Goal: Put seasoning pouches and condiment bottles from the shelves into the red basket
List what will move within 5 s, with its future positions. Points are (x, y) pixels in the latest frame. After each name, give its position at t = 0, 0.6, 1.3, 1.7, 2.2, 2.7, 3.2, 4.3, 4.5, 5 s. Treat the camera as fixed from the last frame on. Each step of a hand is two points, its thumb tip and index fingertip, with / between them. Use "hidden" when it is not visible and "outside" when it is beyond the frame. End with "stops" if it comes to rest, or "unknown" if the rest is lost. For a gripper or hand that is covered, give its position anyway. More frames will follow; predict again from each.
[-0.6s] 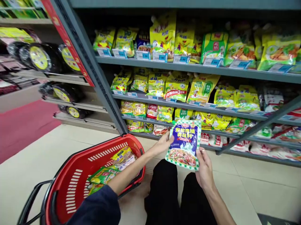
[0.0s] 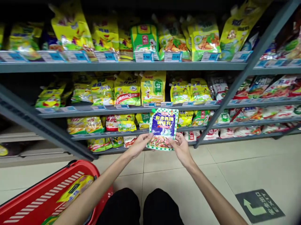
blue seasoning pouch with checkered border: (163, 129) (179, 158) (178, 149) (182, 135) (165, 122) (93, 69) hidden outside outside (12, 12)
left hand: (156, 134)/(157, 139) (173, 165)/(170, 174) (172, 154)/(166, 163) (173, 141)/(174, 144) (158, 132)/(161, 132) (82, 91)/(100, 96) unknown
right hand: (169, 137)/(172, 133) (190, 168)/(187, 164) (185, 156)/(184, 154) (189, 143)/(188, 140) unknown

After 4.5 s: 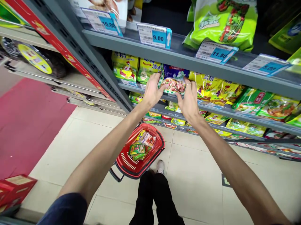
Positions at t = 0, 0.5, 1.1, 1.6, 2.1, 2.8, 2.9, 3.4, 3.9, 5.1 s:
small green chicken seasoning pouch: (137, 149) (137, 149) (137, 149) (137, 149) (137, 149) (137, 149) (137, 149) (137, 149) (138, 144) (158, 165)
left hand: (171, 83)/(165, 77) (175, 84)/(167, 72) (171, 94)/(172, 85) (173, 92)/(170, 89) outside (141, 222)/(145, 220) outside/(143, 224) (131, 222)/(135, 218) (120, 209)/(124, 210) (151, 193)/(152, 174)
right hand: (177, 90)/(182, 75) (179, 83)/(181, 81) (180, 91)/(181, 86) (181, 97)/(182, 93) (157, 172)/(156, 170) (181, 99)/(191, 86) (180, 98)/(193, 85) (140, 155)/(142, 153) (137, 144)/(138, 145) (168, 192)/(164, 182)

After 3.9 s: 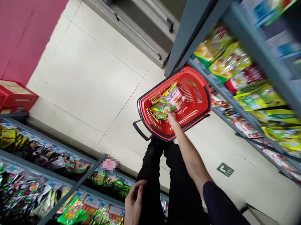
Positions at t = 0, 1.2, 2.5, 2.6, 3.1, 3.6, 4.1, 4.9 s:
small green chicken seasoning pouch: (162, 109) outside hidden hidden hidden hidden hidden hidden

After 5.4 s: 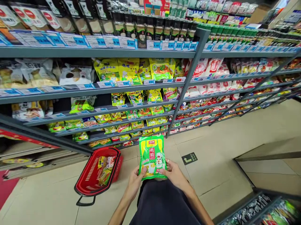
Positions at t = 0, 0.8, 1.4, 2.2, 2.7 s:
small green chicken seasoning pouch: (153, 157) (188, 163) (195, 165) (189, 169) (185, 177)
left hand: (147, 168)/(149, 161) (191, 172)/(187, 169) (198, 173)/(193, 171) (188, 178)/(181, 172) (185, 180)/(180, 177)
right hand: (159, 171)/(157, 160) (202, 172)/(193, 165) (210, 173)/(198, 166) (204, 177)/(194, 169) (195, 170)/(189, 172)

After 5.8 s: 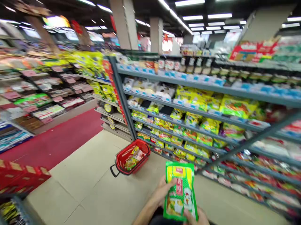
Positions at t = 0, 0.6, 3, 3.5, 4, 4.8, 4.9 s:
small green chicken seasoning pouch: (180, 191) (193, 179) (200, 185) (200, 185) (201, 187) (200, 170) (199, 165)
large green chicken seasoning pouch: hidden (201, 160) hidden (201, 160) (201, 171) (186, 186) (185, 186)
left hand: (176, 178)/(176, 176) (192, 187)/(191, 187) unknown

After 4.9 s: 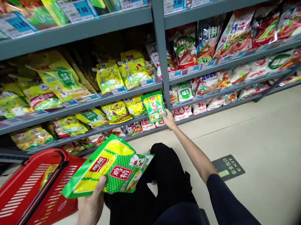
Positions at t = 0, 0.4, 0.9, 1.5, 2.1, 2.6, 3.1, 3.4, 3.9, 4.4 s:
small green chicken seasoning pouch: (154, 106) (156, 101) (156, 106) (155, 100) (186, 152) (184, 156) stops
large green chicken seasoning pouch: (111, 170) (114, 174) (121, 168) (120, 172) (147, 112) (151, 100) stops
left hand: (110, 173)/(101, 163) (113, 178)/(104, 168) (119, 173)/(115, 169) (118, 176)/(111, 171) (148, 116)/(144, 116) (150, 101)/(141, 106) (149, 96)/(147, 96) (149, 109)/(151, 103) (152, 109)/(153, 100) (153, 109)/(151, 97)
right hand: (159, 112)/(161, 110) (158, 102)/(162, 103) (161, 111)/(165, 111) (161, 104)/(161, 103) (190, 154)/(189, 156) (162, 120)/(160, 111) (156, 108)/(154, 98) (159, 108)/(154, 99) (159, 101)/(155, 96) (159, 101)/(154, 97)

